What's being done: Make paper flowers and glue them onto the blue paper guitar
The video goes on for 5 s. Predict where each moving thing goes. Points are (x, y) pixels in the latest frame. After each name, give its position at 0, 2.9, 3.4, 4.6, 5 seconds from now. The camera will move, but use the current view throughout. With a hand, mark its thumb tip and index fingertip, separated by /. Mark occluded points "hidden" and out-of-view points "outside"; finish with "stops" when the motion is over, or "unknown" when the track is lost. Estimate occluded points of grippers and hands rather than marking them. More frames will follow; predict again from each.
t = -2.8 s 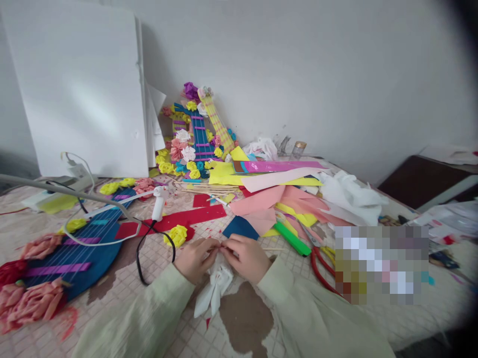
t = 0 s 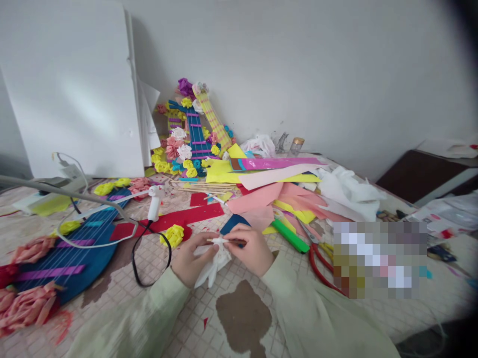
white paper flower: (213, 259) (221, 228) stops
white hot glue gun: (155, 204) hidden (220, 266) stops
right hand: (227, 243)/(221, 241) (244, 225)/(237, 226) (243, 227)/(237, 231) stops

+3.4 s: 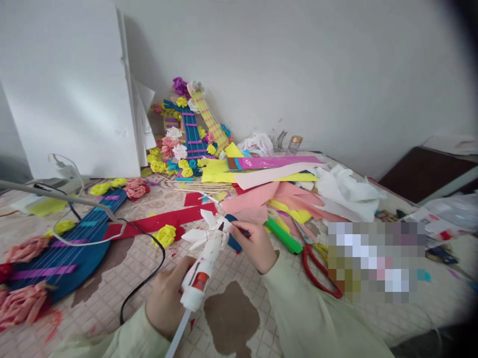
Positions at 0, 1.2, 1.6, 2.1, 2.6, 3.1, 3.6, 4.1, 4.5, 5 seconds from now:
white paper flower: (208, 229) (210, 228) (209, 229) (210, 229) (210, 230) (209, 230) (221, 230) (223, 225) (222, 225) (220, 228)
white hot glue gun: (203, 268) (203, 268) (205, 271) (207, 273) (208, 273) (206, 270) (185, 249) (148, 190) (143, 196) (139, 204)
left hand: (198, 277)/(200, 274) (197, 276)/(195, 282) (199, 278)/(197, 283) (199, 282)/(200, 283) (200, 282)/(205, 279) (199, 279)/(203, 269) (197, 257)/(195, 270) (163, 197)/(156, 201) (156, 202)/(146, 205) (147, 214)/(134, 206)
right hand: (232, 228)/(226, 232) (233, 228)/(227, 234) (233, 228)/(226, 233) (233, 228)/(226, 232) (233, 228)/(227, 234) (233, 230)/(226, 233) (236, 225)/(229, 228) (240, 221)/(233, 221) (239, 221)/(231, 222) (237, 223)/(232, 228)

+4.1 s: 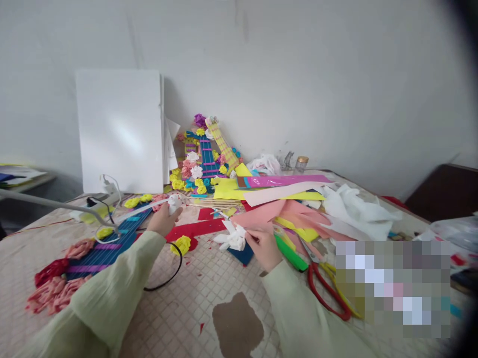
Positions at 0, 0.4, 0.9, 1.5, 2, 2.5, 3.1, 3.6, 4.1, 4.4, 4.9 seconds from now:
white paper flower: (232, 237) (232, 237) (230, 240) (221, 254) (220, 262) (218, 261) (216, 261) (213, 259) (214, 262) (213, 258) (205, 261)
white hot glue gun: (173, 204) (167, 209) (164, 216) stops
thin wooden stick: hidden hidden hidden hidden hidden (233, 252) (230, 256) hidden hidden hidden (217, 257)
left hand: (184, 210)/(178, 214) (176, 215)/(168, 217) (169, 224)/(159, 217) (212, 258)/(220, 248) (217, 270)/(217, 266) (217, 269)/(218, 265) (217, 271)/(219, 262) (214, 260)/(213, 254) stops
right hand: (248, 234)/(241, 234) (246, 234)/(240, 235) (245, 236)/(240, 240) (238, 244)/(240, 256) (233, 251)/(229, 255) (232, 254)/(226, 253) (229, 258)/(228, 258) (229, 256)/(223, 256) (230, 255)/(224, 256) (229, 255)/(223, 255) (224, 260)/(220, 252)

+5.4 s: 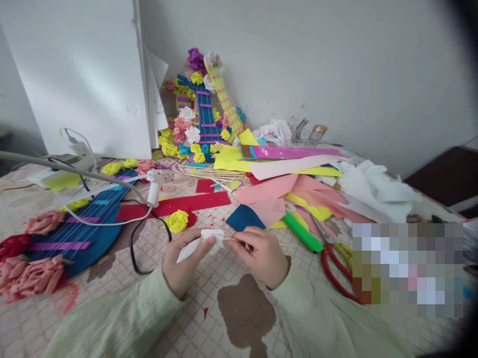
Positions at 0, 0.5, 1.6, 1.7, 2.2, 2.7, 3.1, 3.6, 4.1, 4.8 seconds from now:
white paper flower: (207, 242) (210, 250) (225, 273) (223, 273) (225, 270) (219, 284) (217, 275) (218, 275) stops
thin wooden stick: (228, 239) (254, 219) (233, 245) (225, 249) (230, 247) (222, 250) (222, 247) (226, 242) (227, 243) hidden
left hand: (215, 240)/(215, 235) (216, 240)/(215, 241) (224, 262)/(224, 261) (223, 261)/(223, 255) (222, 263)/(225, 260) (220, 265)/(225, 257) (221, 255)/(228, 249) (222, 248)/(227, 247) (222, 250)/(225, 242) (222, 253)/(225, 250)
right hand: (230, 242)/(234, 249) (247, 230)/(245, 223) (228, 256)/(231, 250) (226, 263)/(228, 258) (227, 255)/(227, 253) (234, 250)/(232, 252) (232, 250)/(233, 252) (232, 248)/(232, 250) (231, 249)/(225, 245) (229, 249)/(223, 251)

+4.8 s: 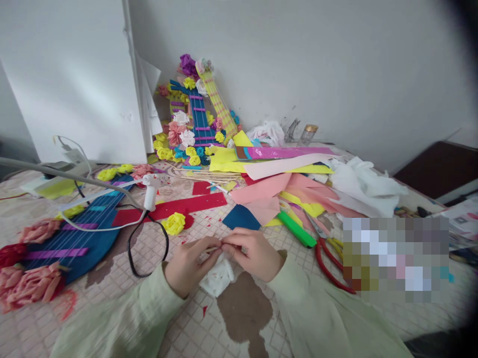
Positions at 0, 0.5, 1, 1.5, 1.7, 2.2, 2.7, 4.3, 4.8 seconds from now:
white paper flower: (218, 274) (218, 274) (217, 274) (217, 273) (216, 273) (218, 266) (217, 268) (213, 266) (225, 232)
left hand: (219, 252)/(221, 249) (215, 250)/(221, 248) (215, 249)/(221, 247) (213, 251)/(220, 248) (214, 251)/(219, 246) (216, 248)/(218, 238) (219, 254)/(221, 243) (217, 250)/(219, 251) (146, 223)/(154, 219)
right hand: (225, 248)/(220, 250) (224, 249)/(220, 249) (223, 247)/(219, 250) (224, 249)/(220, 251) (224, 248)/(220, 250) (227, 244)/(224, 249) (227, 245)/(223, 247) (224, 251)/(225, 258) (241, 227)/(244, 241)

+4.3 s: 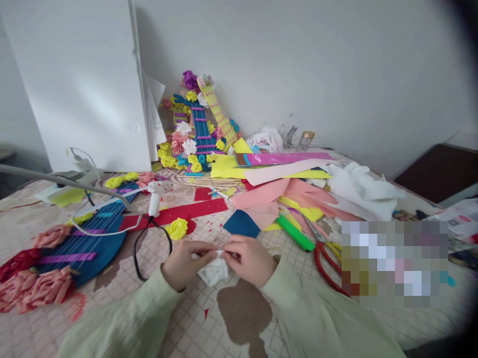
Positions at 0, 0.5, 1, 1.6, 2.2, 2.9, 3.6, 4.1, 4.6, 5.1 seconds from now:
white paper flower: (214, 268) (226, 236) (231, 221) (236, 221) (228, 213) (229, 213) (227, 214) (227, 217) (226, 217) (231, 219)
white hot glue gun: (155, 199) (155, 199) (170, 215) (198, 244) (219, 261) (221, 262) (221, 263) (224, 268) (222, 267) (217, 260)
left hand: (218, 253)/(220, 254) (152, 227)/(159, 224) unknown
right hand: (225, 254)/(226, 262) (241, 231)/(244, 245) (248, 221)/(242, 226) (249, 218)/(249, 233) (246, 221)/(241, 232) stops

